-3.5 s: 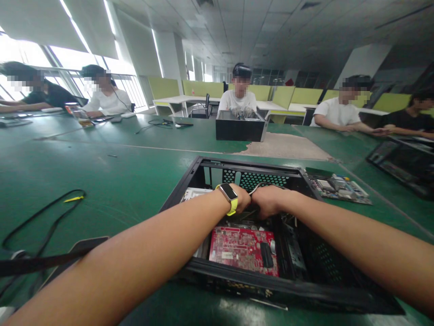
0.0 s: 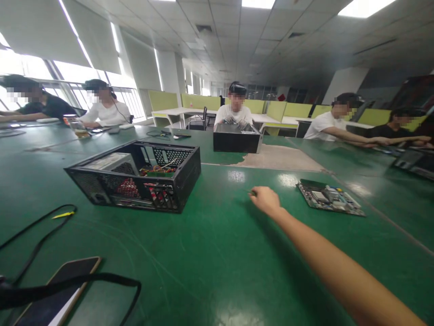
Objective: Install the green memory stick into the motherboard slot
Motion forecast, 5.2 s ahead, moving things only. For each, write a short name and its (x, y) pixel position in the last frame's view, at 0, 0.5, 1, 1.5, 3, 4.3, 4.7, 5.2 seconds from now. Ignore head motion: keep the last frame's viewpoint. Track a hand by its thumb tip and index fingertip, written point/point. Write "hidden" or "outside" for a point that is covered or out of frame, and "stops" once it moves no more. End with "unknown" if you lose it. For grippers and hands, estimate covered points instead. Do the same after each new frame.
black motherboard: (330, 198) (328, 199) (265, 253) (267, 262) stops
green memory stick: (253, 193) (310, 199) (272, 224) stops
right hand: (251, 196)/(252, 196) (307, 203)/(310, 206) (263, 227)/(265, 242) (263, 229)/(263, 229) (265, 223)/(261, 223) stops

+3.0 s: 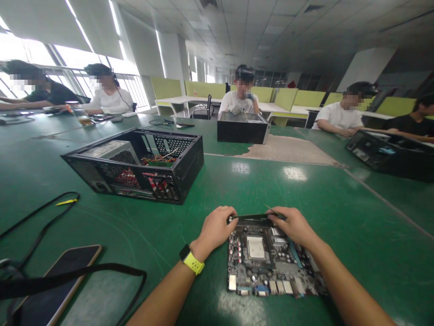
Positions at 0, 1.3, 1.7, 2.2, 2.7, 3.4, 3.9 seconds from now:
black motherboard: (273, 258) (273, 258) (273, 258) (273, 258) (273, 258) (274, 257) (324, 227)
green memory stick: (277, 214) (274, 216) (277, 216) (276, 216) (274, 216) (217, 302) (273, 217)
left hand: (236, 220)/(236, 221) (236, 222)/(237, 221) (235, 222)/(237, 220) (235, 221)/(237, 220) (234, 221)/(237, 220) (224, 203)/(220, 212) (222, 206)/(220, 214)
right hand: (270, 217)/(266, 217) (271, 220)/(268, 219) (272, 220)/(268, 217) (273, 220)/(269, 218) (270, 219)/(269, 220) (228, 301)/(230, 285) (277, 223)/(281, 225)

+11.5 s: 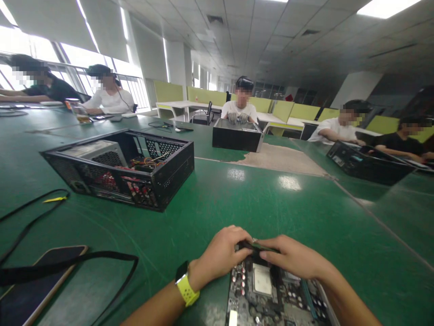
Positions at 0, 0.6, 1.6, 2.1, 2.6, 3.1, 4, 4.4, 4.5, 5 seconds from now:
green memory stick: (264, 246) hidden hidden (277, 234) (284, 235) (284, 242) (281, 239) (281, 239) (281, 239) outside
green memory stick: (251, 246) (260, 240) stops
left hand: (250, 251)/(253, 245) (244, 240)/(245, 240) (241, 239)/(244, 238) (240, 239)/(244, 239) (240, 239)/(243, 239) (239, 238)/(244, 239) (239, 237)/(243, 237) (240, 240)/(244, 237) (241, 240)/(244, 236) (237, 224)/(239, 230)
right hand: (263, 257)/(252, 255) (269, 252)/(268, 254) (279, 248)/(275, 250) (276, 245)/(274, 243) (283, 248)/(285, 247) (289, 248)/(293, 253) (285, 247)/(290, 252) (288, 248)/(291, 254) (287, 248)/(290, 253) outside/(241, 311)

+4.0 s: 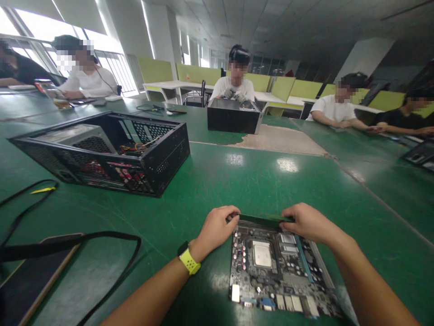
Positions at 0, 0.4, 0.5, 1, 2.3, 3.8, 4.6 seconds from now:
black motherboard: (279, 269) (279, 269) (279, 269) (279, 263) (362, 207) (348, 198) (348, 198)
green memory stick: (279, 217) (279, 217) (279, 217) (227, 296) (318, 203) hidden hidden
left hand: (237, 218)/(242, 217) (239, 220)/(243, 217) (239, 221)/(243, 216) (235, 205)/(238, 211) (234, 207)/(233, 217) (234, 212)/(234, 220) (231, 207)/(232, 212)
right hand: (283, 224)/(288, 229) (286, 225)/(288, 230) (285, 225)/(287, 230) (238, 301)/(241, 283) (323, 203)/(323, 204) (326, 174)/(329, 175) unknown

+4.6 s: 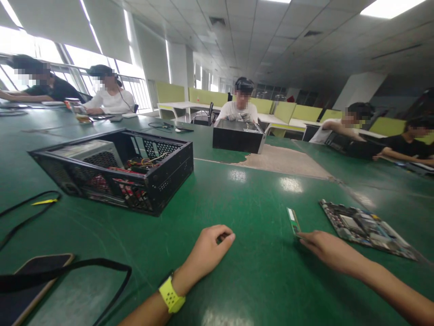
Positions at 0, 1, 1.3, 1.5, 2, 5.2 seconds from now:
black open computer case: (119, 169) (115, 171) (142, 191) (193, 229) (235, 252) (235, 252)
green memory stick with white label: hidden hidden hidden (349, 189) (245, 235) (271, 283)
left hand: (232, 233)/(234, 238) (164, 176)/(153, 183) (211, 209)/(203, 210) outside/(284, 293) (219, 228)/(226, 225) unknown

